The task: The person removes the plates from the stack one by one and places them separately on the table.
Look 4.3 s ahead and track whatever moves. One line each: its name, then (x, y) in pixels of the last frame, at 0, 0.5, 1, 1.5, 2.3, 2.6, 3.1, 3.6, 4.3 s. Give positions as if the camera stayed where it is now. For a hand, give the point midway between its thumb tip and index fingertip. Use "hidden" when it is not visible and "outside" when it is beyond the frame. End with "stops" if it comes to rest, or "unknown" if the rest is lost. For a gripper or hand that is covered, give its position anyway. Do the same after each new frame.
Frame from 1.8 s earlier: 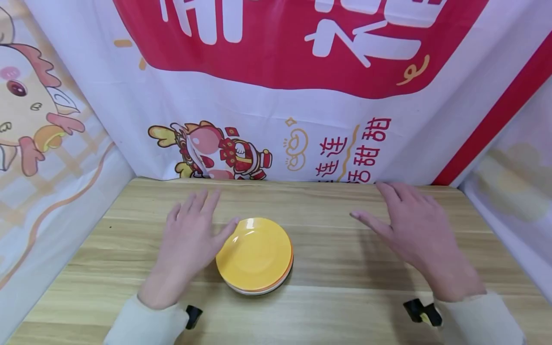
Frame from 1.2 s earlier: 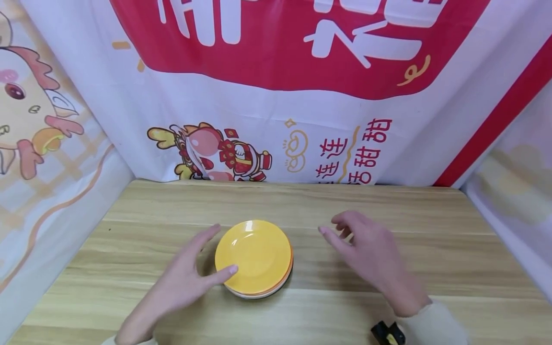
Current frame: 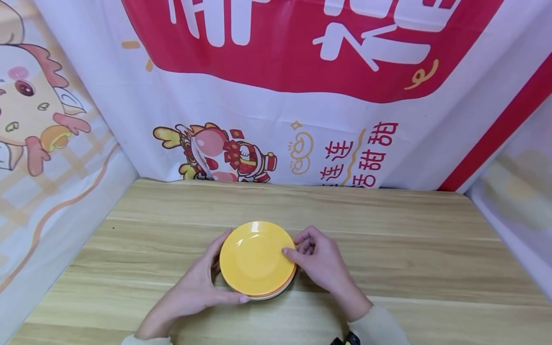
yellow plate: (257, 258) (258, 257) (261, 257) (262, 257) (262, 256) (262, 256) (263, 257) (266, 257) (273, 254)
right hand: (286, 246) (286, 245) (287, 244) (288, 244) (288, 244) (288, 244) (288, 244) (290, 242) (296, 236)

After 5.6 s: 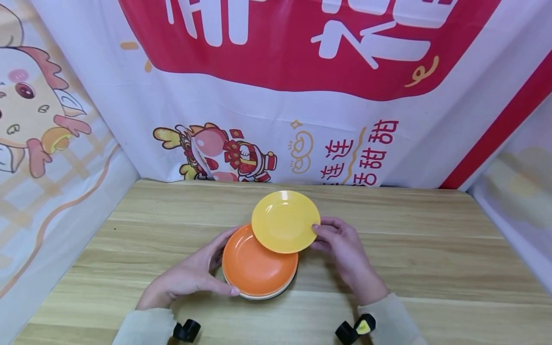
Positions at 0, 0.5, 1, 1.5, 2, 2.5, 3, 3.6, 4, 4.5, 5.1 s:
yellow plate: (285, 221) (295, 212) (307, 207) (308, 209) stops
right hand: (310, 222) (317, 219) (326, 216) (326, 218) (324, 218) (322, 221) (322, 222) (323, 222) (325, 220) (308, 222) (285, 240)

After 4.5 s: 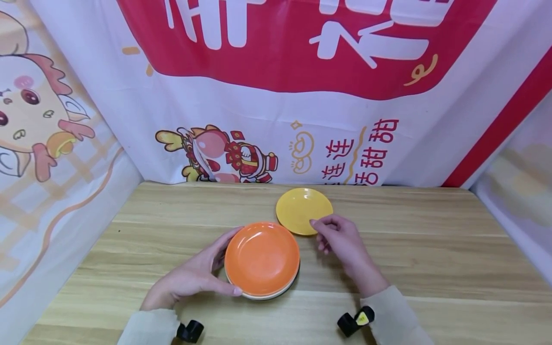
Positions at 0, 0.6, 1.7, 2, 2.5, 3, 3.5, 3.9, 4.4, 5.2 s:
orange plate: (262, 259) (262, 259) (263, 258) (263, 258) (265, 258) (265, 257) (265, 257) (266, 258) (270, 255) (275, 251)
right hand: (309, 222) (286, 240) (289, 243) (289, 243) (289, 242) (290, 242) (290, 242) (290, 242) (292, 239) (297, 233)

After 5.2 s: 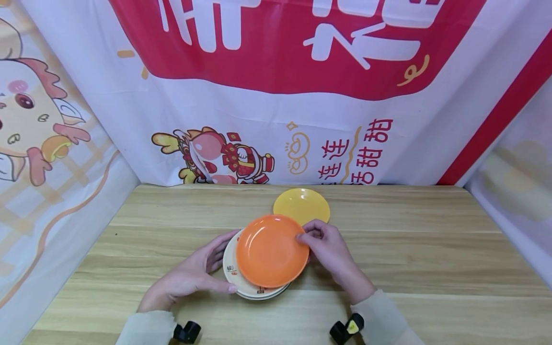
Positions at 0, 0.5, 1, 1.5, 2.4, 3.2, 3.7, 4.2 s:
orange plate: (273, 251) (276, 244) (281, 239) (287, 235) (313, 220) (342, 212) (358, 209) (371, 207)
right hand: (294, 233) (298, 229) (303, 226) (308, 223) (333, 215) (362, 212) (377, 212) (388, 214)

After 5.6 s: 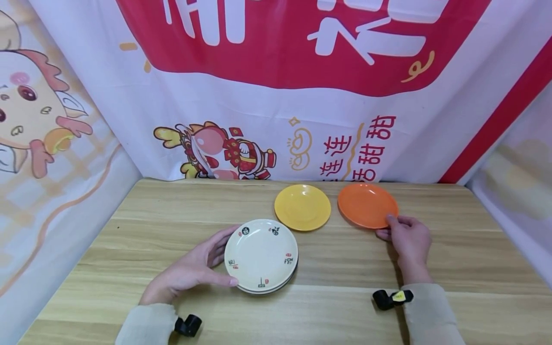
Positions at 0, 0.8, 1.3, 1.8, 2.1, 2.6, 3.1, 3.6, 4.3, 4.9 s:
right hand: (388, 215) (389, 216) (389, 216) (391, 215) (390, 216) (390, 210) (342, 211) (299, 234) (287, 244) (288, 247)

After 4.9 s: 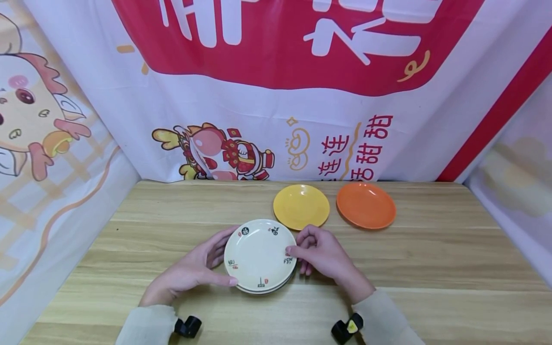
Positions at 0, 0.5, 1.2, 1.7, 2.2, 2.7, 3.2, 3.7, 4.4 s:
cream plate with printed motifs: (260, 254) (261, 254) (265, 252) (264, 253) (267, 252) (270, 252) (274, 250) (279, 244) (283, 236)
right hand: (287, 247) (288, 246) (289, 242) (289, 243) (289, 241) (291, 239) (296, 236) (301, 232) (306, 228)

